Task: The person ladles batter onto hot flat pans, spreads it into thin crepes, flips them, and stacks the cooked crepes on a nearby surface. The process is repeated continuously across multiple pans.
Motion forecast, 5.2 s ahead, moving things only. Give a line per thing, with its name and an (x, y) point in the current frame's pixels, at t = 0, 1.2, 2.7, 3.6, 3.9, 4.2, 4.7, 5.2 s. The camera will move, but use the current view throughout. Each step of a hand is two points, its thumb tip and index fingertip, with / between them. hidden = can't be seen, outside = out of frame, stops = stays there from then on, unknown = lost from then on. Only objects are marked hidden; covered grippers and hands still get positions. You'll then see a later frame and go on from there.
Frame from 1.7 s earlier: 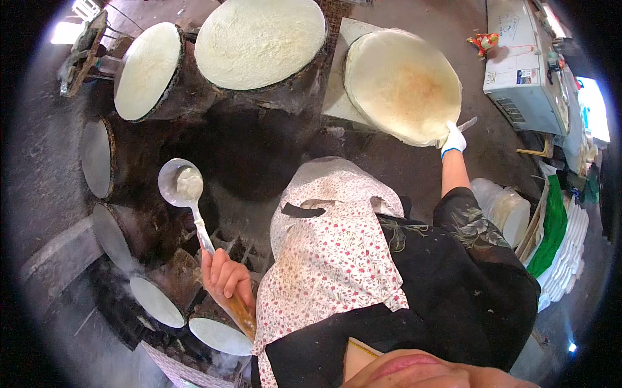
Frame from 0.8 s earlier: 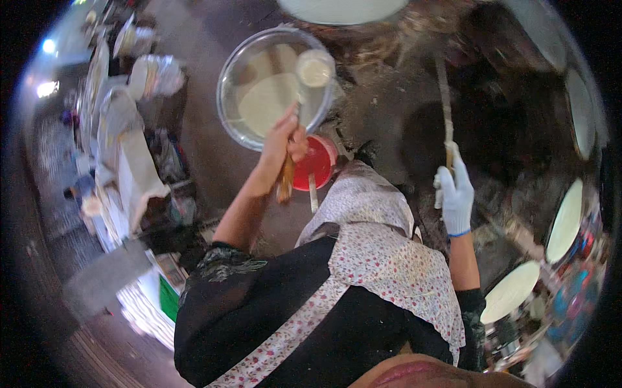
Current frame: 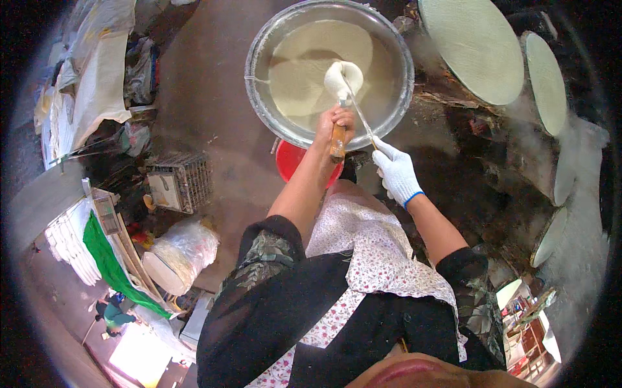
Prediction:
metal ladle with wooden handle: (343, 103) (307, 78) (556, 184) (565, 152) (563, 149) (562, 150) (563, 152) (561, 163)
long flat metal spatula: (363, 118) (487, 59) (539, 211) (560, 194) (559, 203) (561, 190) (561, 186) (566, 173)
left hand: (337, 102)/(332, 110) (289, 64)/(284, 97) (550, 175)/(556, 180) (560, 153)/(563, 150) (557, 152)/(562, 148) (556, 152)/(561, 149) (557, 155)/(562, 151) (554, 169)/(560, 163)
right hand: (375, 157)/(373, 145) (473, 173)/(479, 137) (525, 213)/(521, 215) (556, 197)/(555, 200) (553, 193)/(554, 197) (554, 192)/(554, 193) (553, 191)/(555, 190) (555, 188)/(556, 186)

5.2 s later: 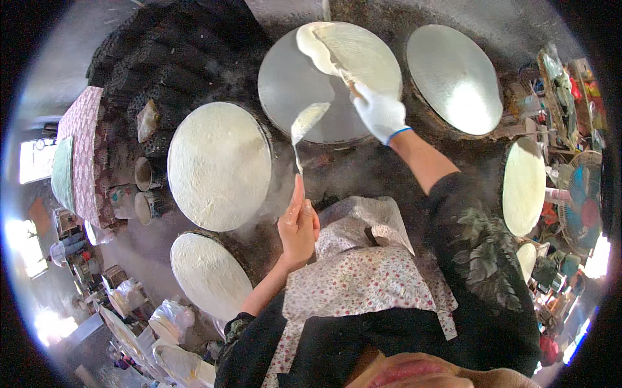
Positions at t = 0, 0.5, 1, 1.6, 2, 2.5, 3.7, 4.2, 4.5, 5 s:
metal ladle with wooden handle: (299, 169) (313, 176) (314, 182) (313, 183) (269, 163) (262, 150) (205, 235) (233, 219) (255, 208) (272, 186)
long flat metal spatula: (339, 66) (361, 60) (314, 81) (345, 43) (308, 62) (317, 86) (334, 96) (335, 112) (356, 107) (336, 132)
left hand: (305, 204)/(298, 177) (327, 208)/(313, 183) (333, 213)/(312, 191) (331, 211)/(311, 190) (290, 184)/(267, 166) (280, 169)/(264, 155) (229, 260)/(198, 234) (250, 249)/(227, 221) (268, 239)/(247, 208) (285, 222)/(277, 186)
right hand: (366, 99)/(366, 87) (369, 95)/(364, 82) (355, 104)/(346, 96) (359, 87)/(353, 76) (350, 86)/(342, 80) (366, 96)/(356, 85) (329, 145)/(332, 120) (329, 146)/(329, 125) (364, 152)/(363, 131) (363, 162)/(354, 143)

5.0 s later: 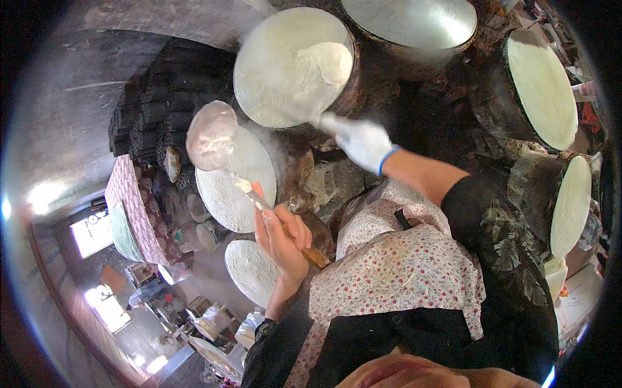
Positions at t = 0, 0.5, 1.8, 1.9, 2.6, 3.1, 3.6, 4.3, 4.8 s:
metal ladle with wooden handle: (245, 187) (254, 165) (307, 118) (300, 114) (257, 175) (273, 98) outside outside (357, 16)
long flat metal spatula: (309, 115) (312, 81) (340, 89) (337, 91) (337, 134) (343, 72) (421, 40) (484, 48) (473, 29)
left hand: (260, 213)/(255, 186) (269, 190)/(275, 165) (306, 118)/(311, 116) (299, 115)/(300, 117) (253, 189)/(258, 170) (261, 109)/(261, 110) outside (432, 18)/(427, 0) (368, 34)/(359, 19)
right hand: (347, 132)/(331, 118) (360, 109)/(353, 93) (371, 110)/(368, 97) (369, 111)/(363, 97) (377, 157)/(375, 140) (359, 93)/(354, 81) (446, 77)/(441, 59) (483, 99)/(488, 89) (464, 52)/(468, 44)

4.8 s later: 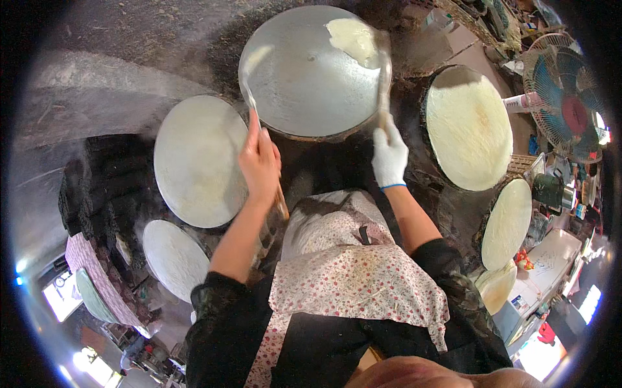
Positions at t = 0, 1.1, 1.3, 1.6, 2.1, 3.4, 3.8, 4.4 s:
metal ladle with wooden handle: (254, 109) (252, 159) (257, 163) (265, 164) (286, 165) (286, 182) (269, 184) (240, 144)
long flat metal spatula: (384, 85) (331, 56) (358, 50) (336, 54) (313, 49) (300, 70) (297, 73) (286, 90)
left hand: (265, 132)/(257, 110) (263, 192)/(251, 166) (270, 192)/(256, 167) (281, 193)/(265, 169) (304, 194)/(284, 171) (307, 205)/(285, 188) (287, 203)/(265, 187) (260, 163)/(244, 149)
right hand: (371, 117)/(378, 103) (343, 93)/(342, 79) (352, 86)/(350, 79) (352, 79)/(349, 74) (346, 77)/(338, 68) (336, 83)/(331, 77) (334, 81)/(326, 75) (337, 96)/(327, 88)

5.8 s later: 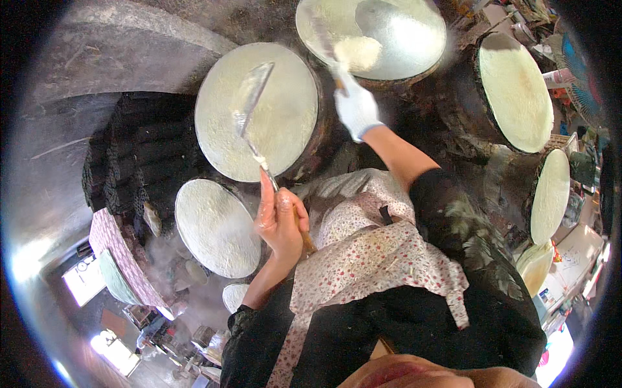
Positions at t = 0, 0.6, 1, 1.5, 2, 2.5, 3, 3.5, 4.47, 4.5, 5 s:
metal ladle with wooden handle: (261, 162) (307, 163) (347, 164) (365, 170) (372, 163) (374, 143) (349, 150) (320, 149) (322, 176) (321, 173) (325, 57)
long flat metal spatula: (330, 53) (387, 54) (397, 53) (379, 98) (425, 43) (434, 43) (403, 21) (396, 29) (382, 38) (395, 36) (411, 49)
left hand: (280, 195)/(256, 167) (323, 199)/(306, 169) (364, 198)/(344, 169) (387, 203)/(361, 177) (392, 194)/(368, 169) (393, 180)/(370, 151) (367, 188)/(346, 158) (336, 188)/(318, 157) (339, 205)/(319, 176) (338, 202)/(318, 174) (329, 56)/(316, 44)
right hand: (346, 93)/(343, 66) (395, 110)/(395, 86) (422, 112)/(415, 92) (416, 120)/(406, 100) (438, 90)/(433, 73) (438, 87)/(439, 74) (422, 54)/(421, 43) (420, 72)/(420, 59) (413, 59)/(411, 48) (416, 54)/(414, 45) (431, 106)/(432, 89)

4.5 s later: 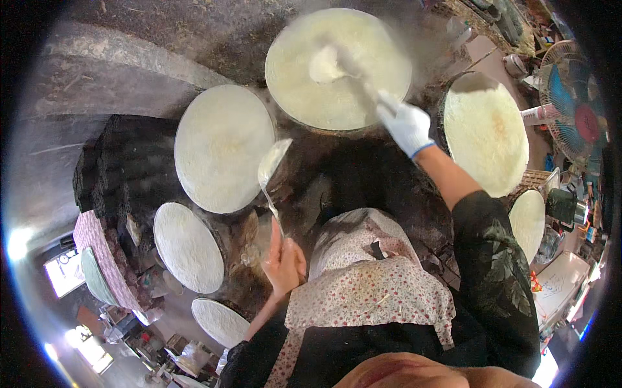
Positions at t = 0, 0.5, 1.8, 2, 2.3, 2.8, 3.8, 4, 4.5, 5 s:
metal ladle with wooden handle: (273, 210) (285, 106) (246, 189) (243, 194) (254, 199) (363, 227) (390, 261) (388, 253) (383, 250) (392, 252)
long flat metal spatula: (362, 80) (378, 91) (361, 82) (311, 114) (327, 153) (385, 192) (518, 141) (498, 134) (542, 209) (520, 198)
thin round pale crepe: (486, 134) (486, 134) (486, 134) (486, 134) (486, 134) (486, 134) (493, 134) (483, 136) (503, 183) (487, 184)
left hand: (286, 237)/(271, 211) (286, 107)/(280, 92) (236, 187)/(246, 189) (231, 195)/(257, 180) (239, 206)/(265, 188) (340, 237)/(373, 220) (382, 273)/(393, 245) (374, 261)/(394, 247) (372, 259)/(387, 243) (386, 260)/(397, 240)
right hand: (379, 98)/(381, 88) (392, 149)/(395, 132) (359, 131)/(364, 116) (343, 145)/(339, 126) (351, 187)/(349, 167) (402, 231)/(394, 218) (507, 176)/(510, 172) (494, 183)/(495, 180) (526, 223)/(527, 214) (505, 232)/(505, 219)

